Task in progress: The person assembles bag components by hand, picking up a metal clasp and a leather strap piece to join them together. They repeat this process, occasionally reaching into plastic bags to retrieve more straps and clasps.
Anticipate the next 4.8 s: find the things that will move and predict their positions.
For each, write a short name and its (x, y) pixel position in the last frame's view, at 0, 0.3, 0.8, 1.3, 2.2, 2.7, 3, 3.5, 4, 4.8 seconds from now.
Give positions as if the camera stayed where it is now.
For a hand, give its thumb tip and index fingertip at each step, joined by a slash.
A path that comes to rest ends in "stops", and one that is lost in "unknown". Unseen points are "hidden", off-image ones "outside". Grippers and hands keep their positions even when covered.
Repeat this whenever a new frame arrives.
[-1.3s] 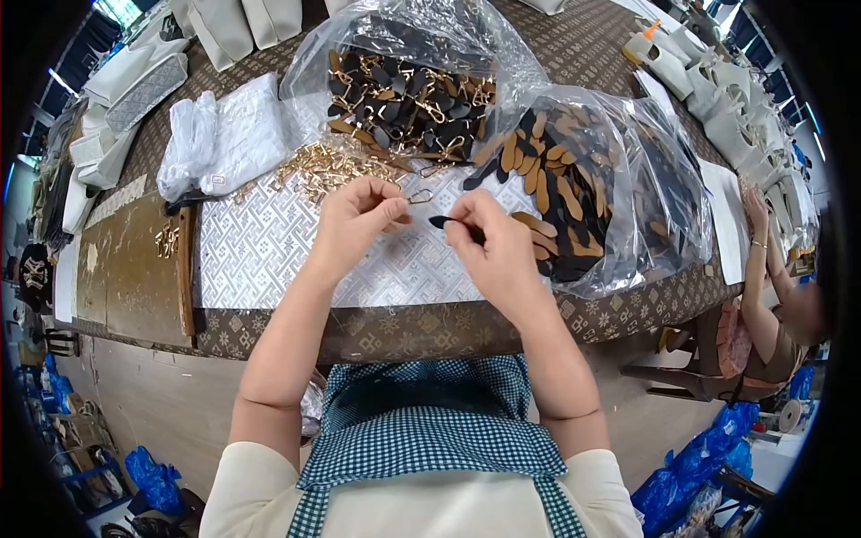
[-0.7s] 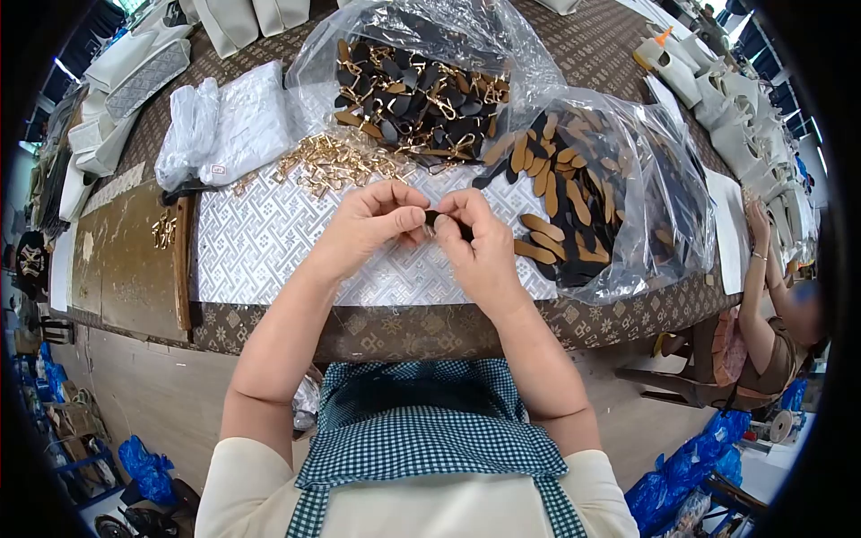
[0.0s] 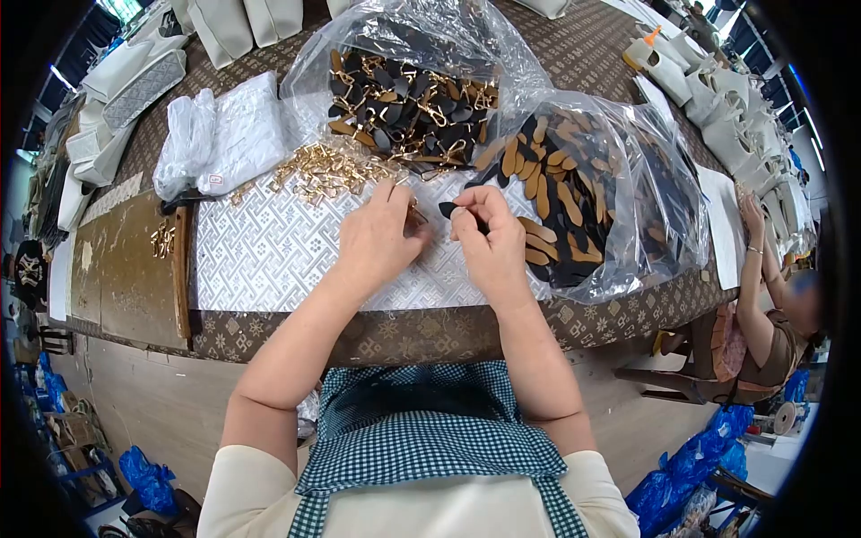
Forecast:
black and tan leather strap piece: (464, 218) (463, 218) (453, 221) (452, 231) (445, 240) hidden hidden hidden hidden hidden
gold metal clasp: (416, 213) (420, 215) (427, 224) (424, 237) hidden hidden hidden hidden hidden hidden
black and tan leather strap piece: (534, 256) (534, 256) (534, 256) (534, 256) (534, 256) (524, 253) (521, 244) (446, 209) (454, 222) (453, 230)
gold metal clasp: hidden hidden hidden hidden hidden hidden hidden (419, 192) (434, 223) hidden
left hand: (422, 232)/(408, 207) (419, 228)/(416, 204) (421, 216)/(419, 201) (430, 221)/(423, 219) (420, 222)/(411, 228) (386, 142)/(384, 126) (398, 200)/(388, 183) (406, 206)/(416, 183) (430, 220)/(428, 220) (423, 215)/(418, 222)
right hand: (457, 212)/(460, 205) (457, 213)/(458, 208) (445, 218)/(449, 210) (438, 229)/(437, 213) (424, 248)/(440, 223) (524, 262)/(527, 246) (521, 241)/(524, 235) (449, 208)/(442, 196) (441, 224)/(436, 209) (436, 234)/(446, 216)

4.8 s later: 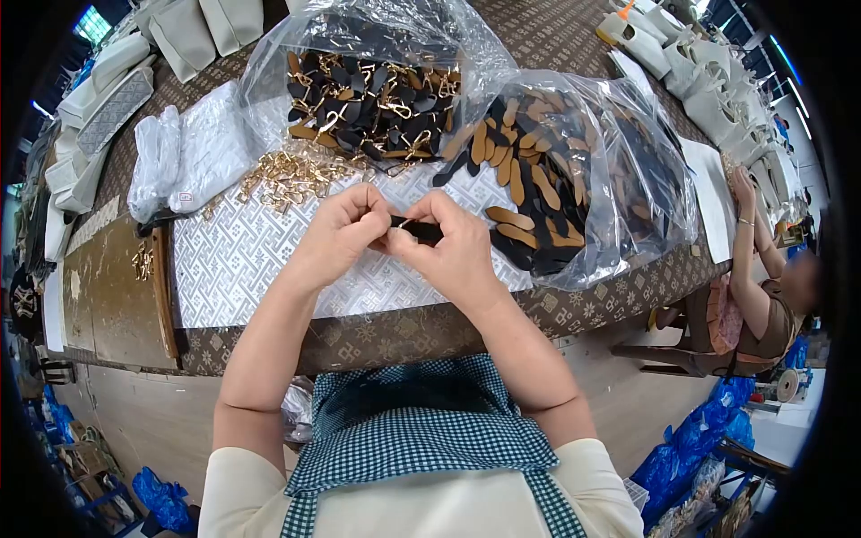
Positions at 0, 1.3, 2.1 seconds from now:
black and tan leather strap piece: (517, 235) (421, 209) (393, 220)
gold metal clasp: hidden (387, 201) (378, 227)
left hand: (388, 214)/(383, 222) (372, 193)/(380, 185) (375, 208)/(376, 218)
right hand: (402, 233)/(412, 213) (419, 210)/(421, 197) (395, 233)/(386, 203)

